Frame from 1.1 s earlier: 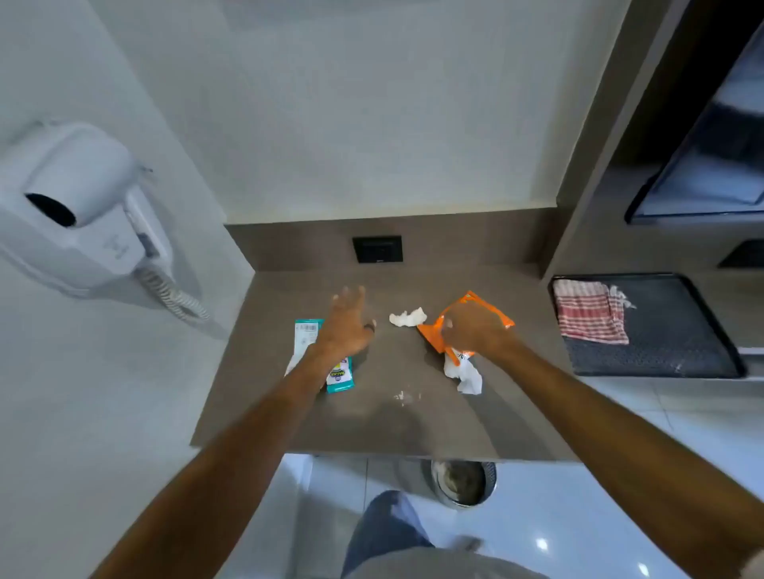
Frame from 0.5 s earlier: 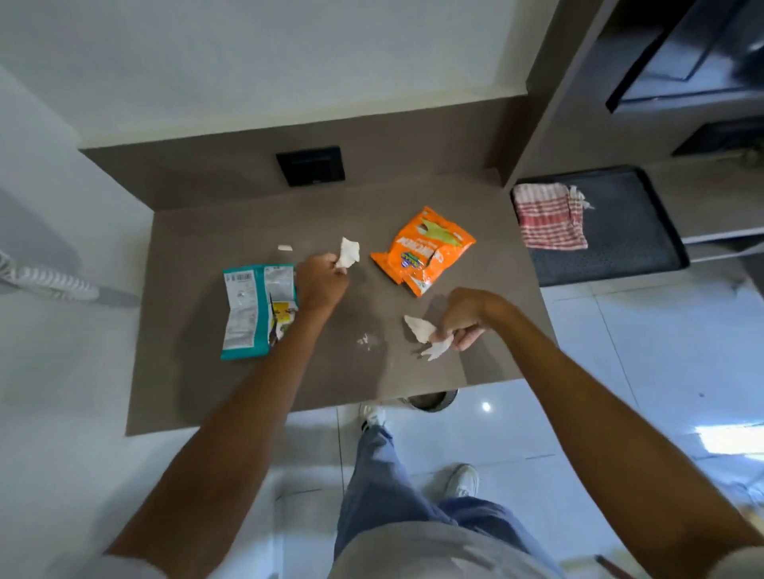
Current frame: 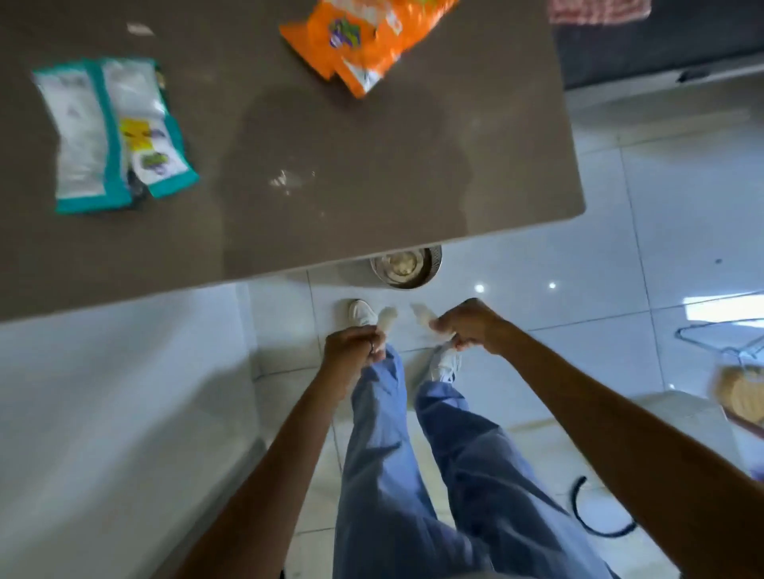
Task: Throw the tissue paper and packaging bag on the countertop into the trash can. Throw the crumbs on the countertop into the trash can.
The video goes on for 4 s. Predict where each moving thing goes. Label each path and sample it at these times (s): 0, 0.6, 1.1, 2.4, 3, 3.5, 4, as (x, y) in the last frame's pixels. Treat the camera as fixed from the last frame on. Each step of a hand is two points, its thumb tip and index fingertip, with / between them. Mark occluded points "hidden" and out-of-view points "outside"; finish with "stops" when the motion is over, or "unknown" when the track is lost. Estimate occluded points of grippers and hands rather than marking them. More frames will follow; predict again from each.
teal and white packaging bag: (113, 134) (113, 134) (122, 123) (399, 267) hidden hidden hidden
orange snack bag: (362, 33) (366, 20) (370, 8) (420, 248) hidden hidden hidden
long white scrap: hidden hidden hidden hidden (376, 66) (350, 66) (291, 80)
left hand: (380, 352)/(385, 348) (387, 307)/(386, 295) (161, 122)/(81, 108) (393, 239)/(398, 244) (310, 289)/(283, 245) (137, 80)/(160, 88) (121, 40)/(132, 37)
right hand: (436, 331)/(446, 335) (421, 293)/(418, 287) (334, 65)/outside (425, 232)/(404, 243) (380, 299)/(358, 254) (372, 78)/(363, 71) (323, 90)/(309, 93)

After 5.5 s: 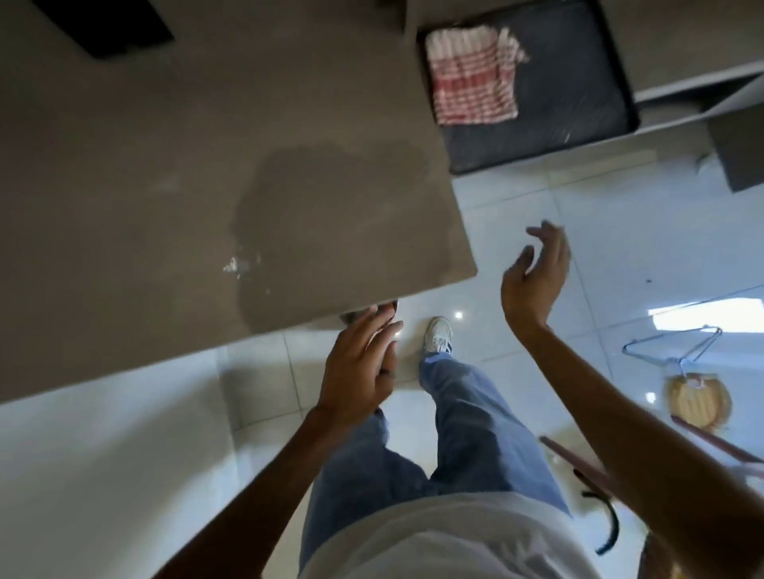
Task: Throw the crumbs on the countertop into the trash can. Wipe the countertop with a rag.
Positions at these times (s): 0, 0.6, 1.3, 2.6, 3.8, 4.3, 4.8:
red and white striped rag: (474, 75) (470, 69) (393, 208) (357, 183) (395, 244) stops
round metal mesh trash can: (362, 314) (362, 314) (362, 314) (293, 389) (352, 371) (377, 328) (371, 322)
left hand: (390, 342)/(396, 319) (383, 168)/(358, 143) (336, 390)/(314, 359) (289, 413)/(286, 398) (343, 414)/(326, 387) (364, 346)/(358, 334) (360, 357)/(360, 338)
right hand: (532, 255)/(528, 236) (451, 86)/(472, 58) (359, 379)/(355, 352) (293, 209)/(324, 165) (438, 211)/(455, 208) (397, 337)/(405, 337) (437, 314)/(438, 306)

